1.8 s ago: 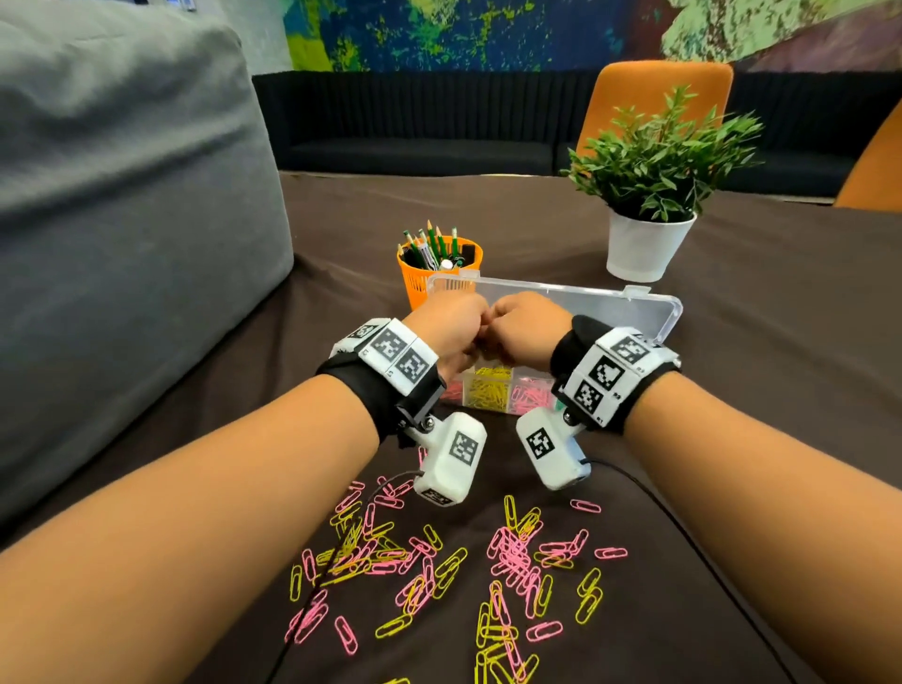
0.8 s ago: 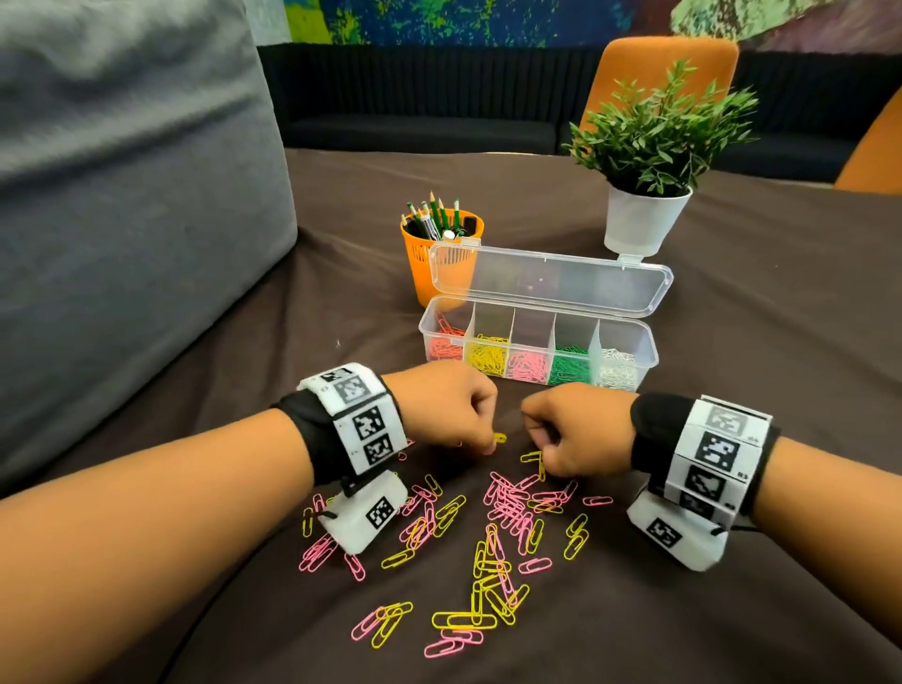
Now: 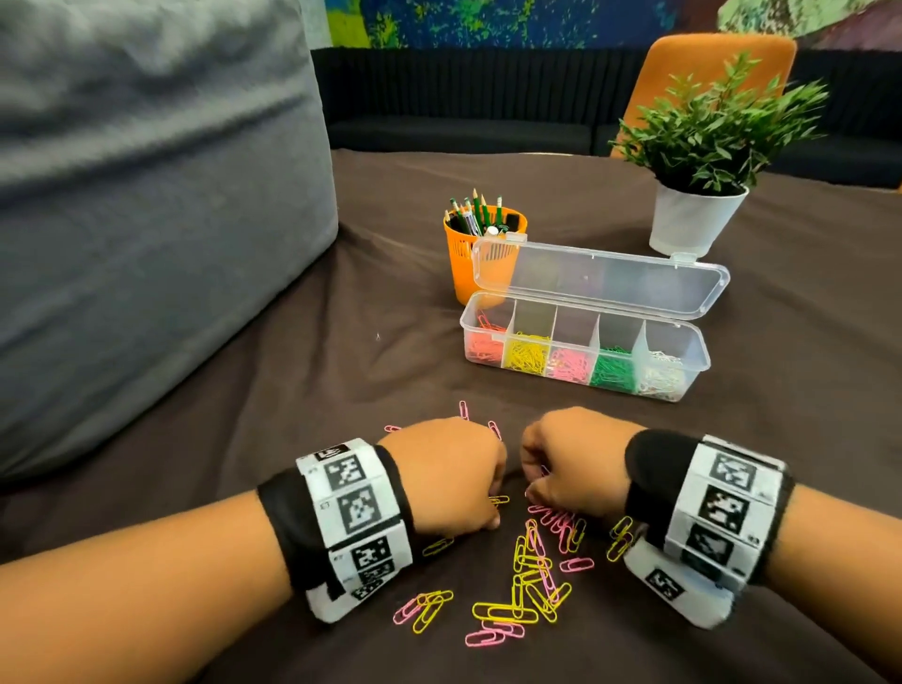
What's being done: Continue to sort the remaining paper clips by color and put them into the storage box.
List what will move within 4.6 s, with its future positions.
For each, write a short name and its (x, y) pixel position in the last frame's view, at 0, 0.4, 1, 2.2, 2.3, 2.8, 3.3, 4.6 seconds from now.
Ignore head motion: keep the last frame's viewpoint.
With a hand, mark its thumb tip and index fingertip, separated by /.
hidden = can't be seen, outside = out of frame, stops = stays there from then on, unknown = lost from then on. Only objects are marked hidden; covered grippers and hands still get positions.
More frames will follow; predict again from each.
bunch of yellow paper clips: (498, 499) (428, 410) hidden (417, 383) (439, 361) hidden hidden hidden
left hand: (506, 504)/(493, 477) (451, 395)/(440, 402) (396, 471)/(396, 465) (428, 368)/(438, 356) (450, 347)/(461, 336) (518, 305)/(531, 298) (502, 304)/(504, 304) (498, 318)/(503, 316)
right hand: (525, 488)/(537, 482) (550, 431)/(562, 437) (464, 464)/(481, 464) (524, 298)/(510, 304) (541, 298)/(517, 291) (549, 282)/(532, 278) (559, 301)/(536, 284) (556, 290)/(537, 280)

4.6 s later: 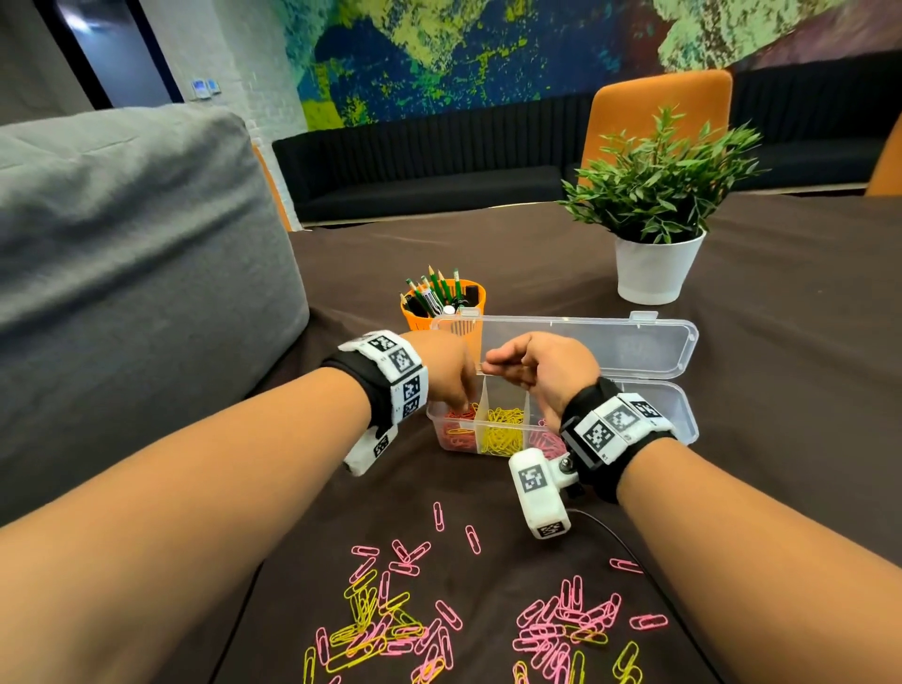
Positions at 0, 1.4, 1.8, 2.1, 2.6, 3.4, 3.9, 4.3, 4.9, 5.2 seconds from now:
left hand: (466, 403)/(472, 397) (458, 411)/(462, 418) (459, 410)/(458, 407) (457, 402)/(453, 393) (498, 389)/(500, 377) outside outside outside (343, 654)/(330, 668) outside/(441, 675)
right hand: (519, 368)/(496, 362) (585, 430)/(584, 425) (585, 429)/(584, 426) (585, 428)/(584, 427) (585, 426)/(583, 424) outside outside (649, 662)/(623, 666) outside outside

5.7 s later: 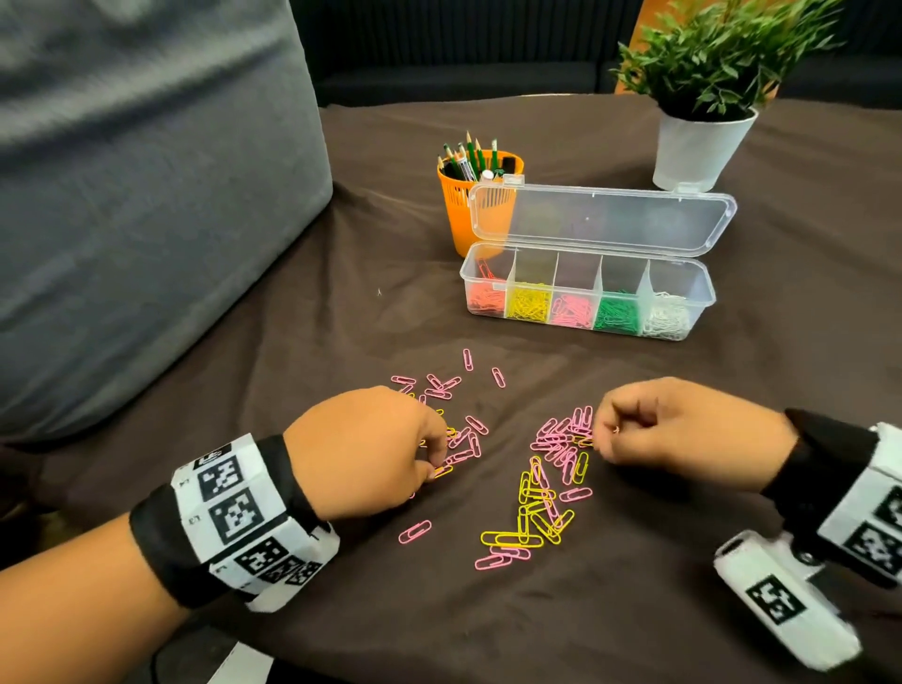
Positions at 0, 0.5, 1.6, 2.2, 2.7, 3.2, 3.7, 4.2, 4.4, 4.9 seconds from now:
bunch of yellow paper clips: hidden hidden (615, 447) hidden hidden hidden (586, 309) (586, 283) (586, 274) (586, 254)
large yellow paper clip: hidden hidden hidden hidden hidden hidden (494, 337) (488, 259) (486, 236) (520, 248)
left hand: (438, 462)/(439, 452) (445, 475)/(432, 456) (396, 451)/(389, 447) (407, 461)/(404, 466) (438, 435)/(455, 425) (493, 500)/(486, 500) (502, 355)/(488, 358) (514, 244)/(512, 252) (490, 247)/(488, 253) (521, 262)/(516, 274)
right hand: (602, 453)/(604, 454) (606, 476)/(582, 466) (634, 457)/(608, 450) (558, 497)/(553, 490) (530, 478)/(522, 479) (547, 476)/(550, 477) (573, 302)/(559, 280) (539, 244)/(539, 250) (557, 236)/(559, 246) (582, 241)/(569, 248)

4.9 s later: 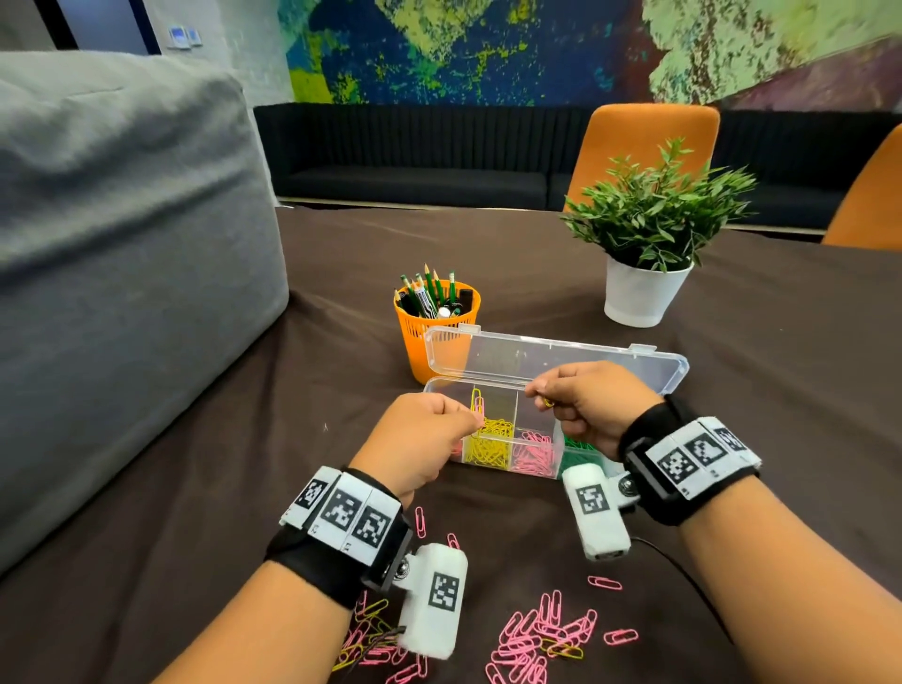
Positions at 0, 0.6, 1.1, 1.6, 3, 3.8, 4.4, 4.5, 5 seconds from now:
bunch of yellow paper clips: (545, 402) (490, 401) hidden hidden hidden hidden hidden hidden hidden
left hand: (478, 416)/(473, 430) (469, 411)/(468, 425) (472, 411)/(467, 428) (482, 402)/(483, 412) (492, 385)/(497, 396) outside outside outside outside
right hand: (541, 388)/(528, 396) (490, 380)/(484, 391) (486, 380)/(486, 390) (513, 390)/(532, 406) (561, 503)/(558, 502) (570, 673)/(581, 646) outside/(598, 682) outside/(623, 660) (592, 661)/(557, 627)

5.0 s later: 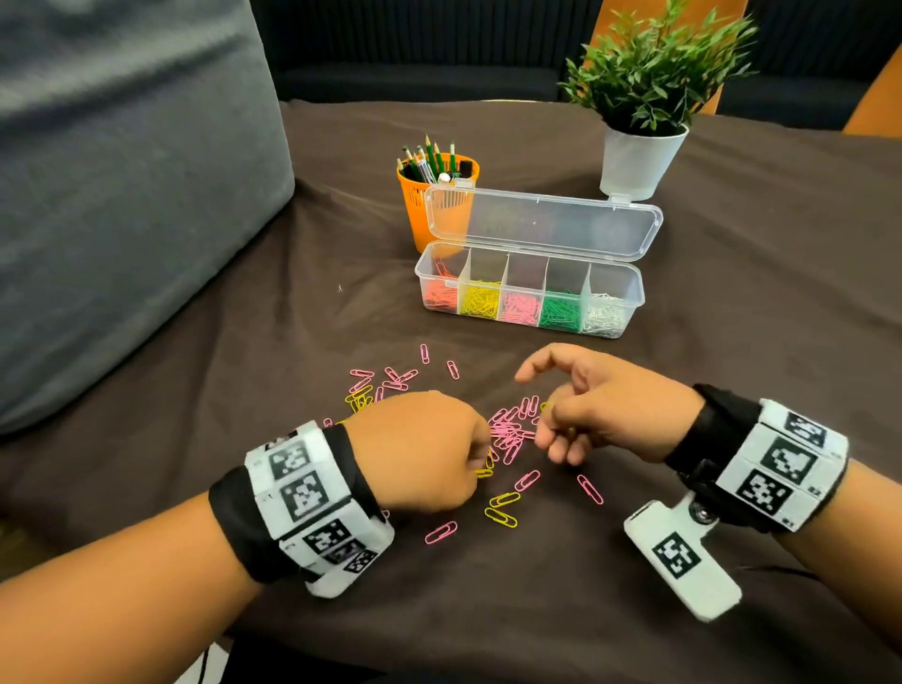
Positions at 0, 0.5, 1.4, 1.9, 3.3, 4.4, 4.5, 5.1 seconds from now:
left hand: (472, 462)/(470, 460) (332, 303)/(350, 319) (318, 444)/(300, 428) (308, 439)/(291, 437) (357, 350)/(361, 350) (334, 399)/(325, 397) (340, 419)/(332, 402) (367, 297)/(366, 283)
right hand: (555, 418)/(530, 395) (499, 482)/(510, 483) (471, 430)/(496, 425) (505, 436)/(514, 439) (441, 318)/(439, 315) (345, 408)/(373, 391) (359, 408)/(373, 393) (485, 224)/(470, 226)

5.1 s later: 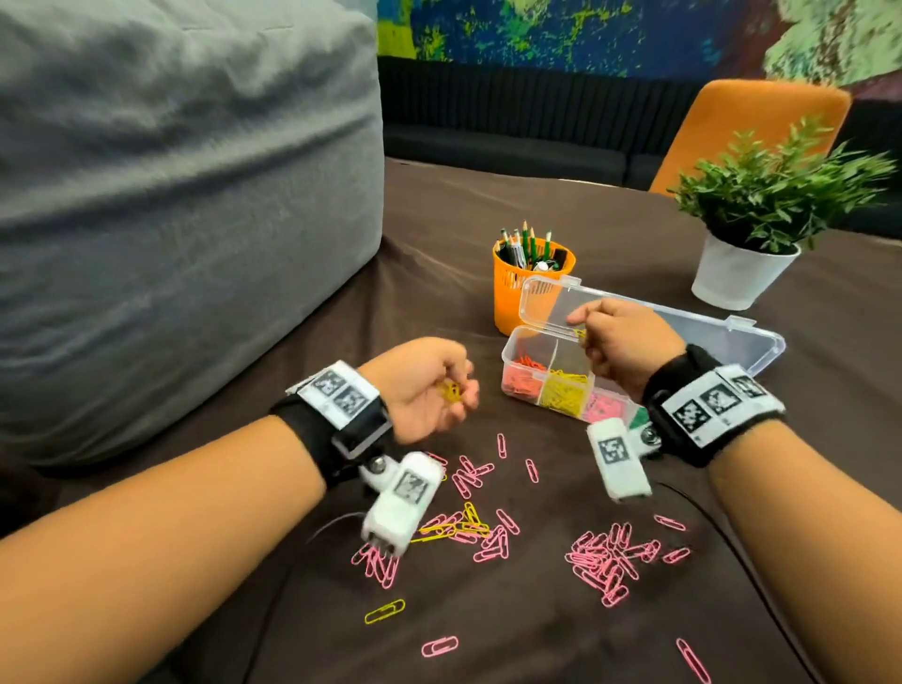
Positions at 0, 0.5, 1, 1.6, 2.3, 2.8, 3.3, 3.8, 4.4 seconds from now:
bunch of yellow paper clips: hidden hidden hidden (424, 490) (418, 454) (385, 422) (370, 562) (396, 485) (484, 411)
left hand: (462, 385)/(465, 372) (573, 319)/(587, 317) (420, 483)/(416, 473) (412, 502)/(403, 489) (433, 488)/(410, 475) (381, 441)/(379, 417) (381, 607)/(369, 574) (392, 504)/(378, 502) (496, 386)/(528, 401)
right hand: (586, 324)/(573, 324) (599, 332)/(587, 332) (468, 451)/(475, 456) (475, 484)/(488, 484) (506, 465)/(492, 469) (488, 513)/(491, 513) (473, 501)/(488, 496) (515, 429)/(521, 436) (617, 338)/(580, 365)

